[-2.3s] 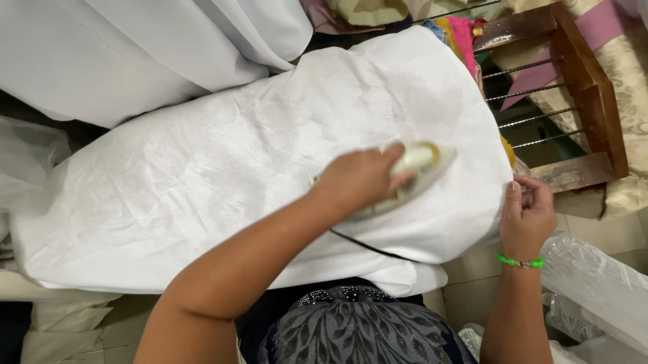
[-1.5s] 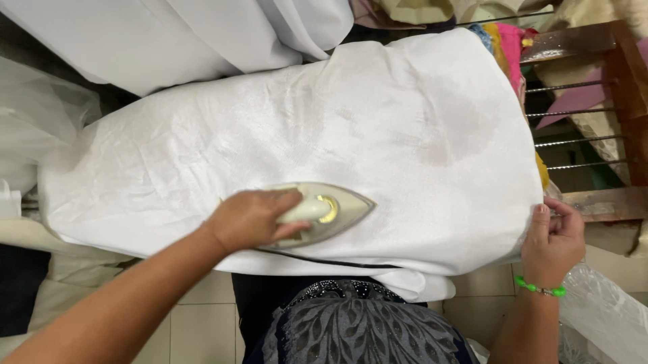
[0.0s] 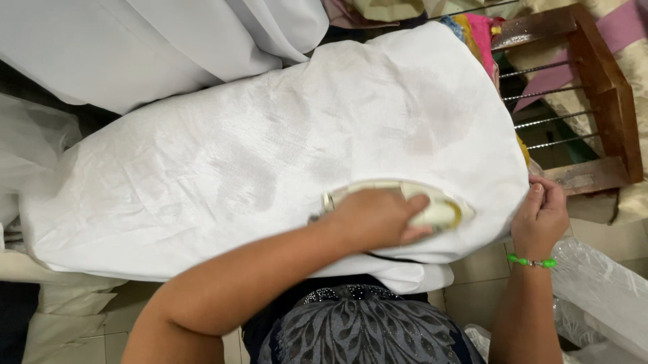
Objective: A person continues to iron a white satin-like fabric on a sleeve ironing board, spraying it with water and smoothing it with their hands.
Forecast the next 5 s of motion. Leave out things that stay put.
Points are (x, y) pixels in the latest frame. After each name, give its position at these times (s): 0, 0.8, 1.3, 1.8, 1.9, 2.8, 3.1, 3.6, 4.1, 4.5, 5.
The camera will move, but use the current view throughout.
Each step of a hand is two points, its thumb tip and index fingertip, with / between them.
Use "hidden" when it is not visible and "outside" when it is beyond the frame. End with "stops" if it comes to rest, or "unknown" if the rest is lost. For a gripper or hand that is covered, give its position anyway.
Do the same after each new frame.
cream electric clothes iron: (400, 210) (293, 142) (346, 205) (341, 205) (301, 212) (362, 198) (237, 166) (288, 208) (258, 173) (313, 150) (322, 176)
left hand: (432, 234)/(416, 211) (301, 118)/(281, 113) (370, 215)/(361, 194) (362, 215)/(356, 190) (316, 222)/(308, 199) (392, 210)/(383, 187) (239, 146)/(223, 144) (298, 206)/(280, 192) (258, 154)/(238, 136) (321, 129)/(304, 126) (328, 159)/(308, 153)
right hand: (540, 189)/(532, 179) (538, 188)/(531, 177) (550, 206)/(554, 197) (547, 207)/(552, 200) (547, 206)/(552, 198) (547, 208)/(556, 193) (548, 208)/(553, 196) (545, 209)/(553, 196) (553, 211)/(564, 195) (496, 184)/(521, 163) (498, 180)/(517, 161)

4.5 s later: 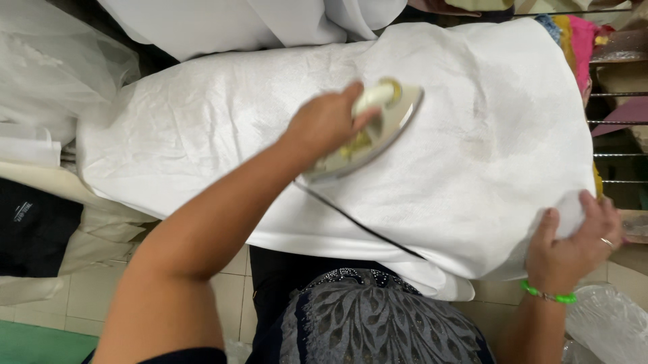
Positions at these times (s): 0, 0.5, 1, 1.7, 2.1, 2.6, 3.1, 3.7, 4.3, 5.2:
cream electric clothes iron: (363, 131) (368, 160) (382, 120) (382, 116) (413, 135) (453, 118) (486, 165) (496, 121) (550, 210) (436, 229)
left hand: (378, 111)/(359, 105) (379, 143)/(358, 133) (396, 90)/(387, 67) (402, 90)/(385, 44) (438, 118)/(415, 107) (479, 93)/(458, 87) (538, 142)/(509, 147) (381, 175)/(374, 137) (383, 176)/(373, 136) (327, 229)/(320, 194)
right hand: (555, 209)/(590, 192) (556, 205)/(584, 189) (556, 205)/(586, 189) (558, 205)/(588, 189) (556, 204)/(585, 187) (562, 204)/(586, 186) (551, 195)/(563, 165) (522, 85)/(542, 49) (578, 194)/(621, 173) (463, 249)/(459, 223)

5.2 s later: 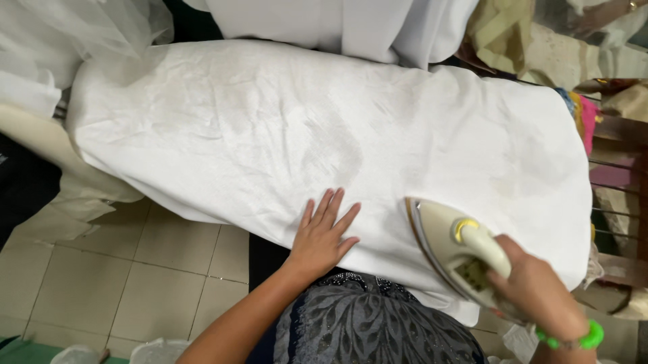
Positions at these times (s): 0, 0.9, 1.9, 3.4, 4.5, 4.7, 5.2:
cream electric clothes iron: (464, 253) (366, 195) (303, 122) (178, 123) (120, 111) (120, 110) (122, 116)
left hand: (359, 239)/(358, 204) (252, 212)/(254, 215) (261, 208)/(260, 214) (262, 212)/(265, 212) (260, 210)/(261, 216) (262, 209)/(263, 216) (259, 209)/(260, 220)
right hand: (491, 273)/(485, 250) (396, 203)/(382, 190) (310, 118)/(311, 94) (170, 106)/(170, 94) (98, 91)/(99, 80) (104, 88)/(102, 82) (108, 96)/(102, 86)

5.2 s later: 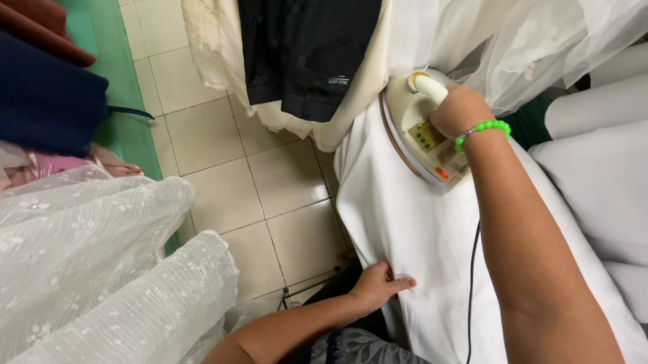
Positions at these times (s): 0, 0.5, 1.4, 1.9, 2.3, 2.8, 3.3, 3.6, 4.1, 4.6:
cream electric clothes iron: (423, 129) (483, 152) (437, 174) (447, 242) (415, 154) (440, 231) (389, 136) (429, 141) (524, 212) (499, 267)
left hand: (415, 281)/(397, 281) (413, 280)/(393, 283) (416, 283)/(398, 290) (419, 285)/(402, 291) (418, 282)/(399, 290) (421, 285)/(404, 293) (418, 282)/(398, 290) (415, 282)/(397, 286) (407, 280)/(392, 287) (405, 282)/(390, 291)
right hand: (440, 115)/(438, 102) (503, 139)/(508, 134) (442, 155)/(460, 157) (469, 238)/(473, 236) (425, 141)/(433, 135) (461, 226)/(467, 228) (403, 121)/(404, 109) (447, 129)/(448, 115) (547, 206)/(556, 202) (518, 260)/(529, 248)

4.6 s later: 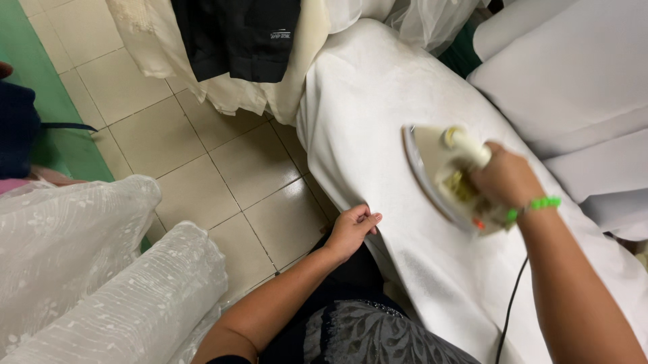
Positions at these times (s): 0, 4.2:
cream electric clothes iron: (456, 178) (380, 71)
left hand: (380, 216)/(369, 227) (404, 35)/(387, 22)

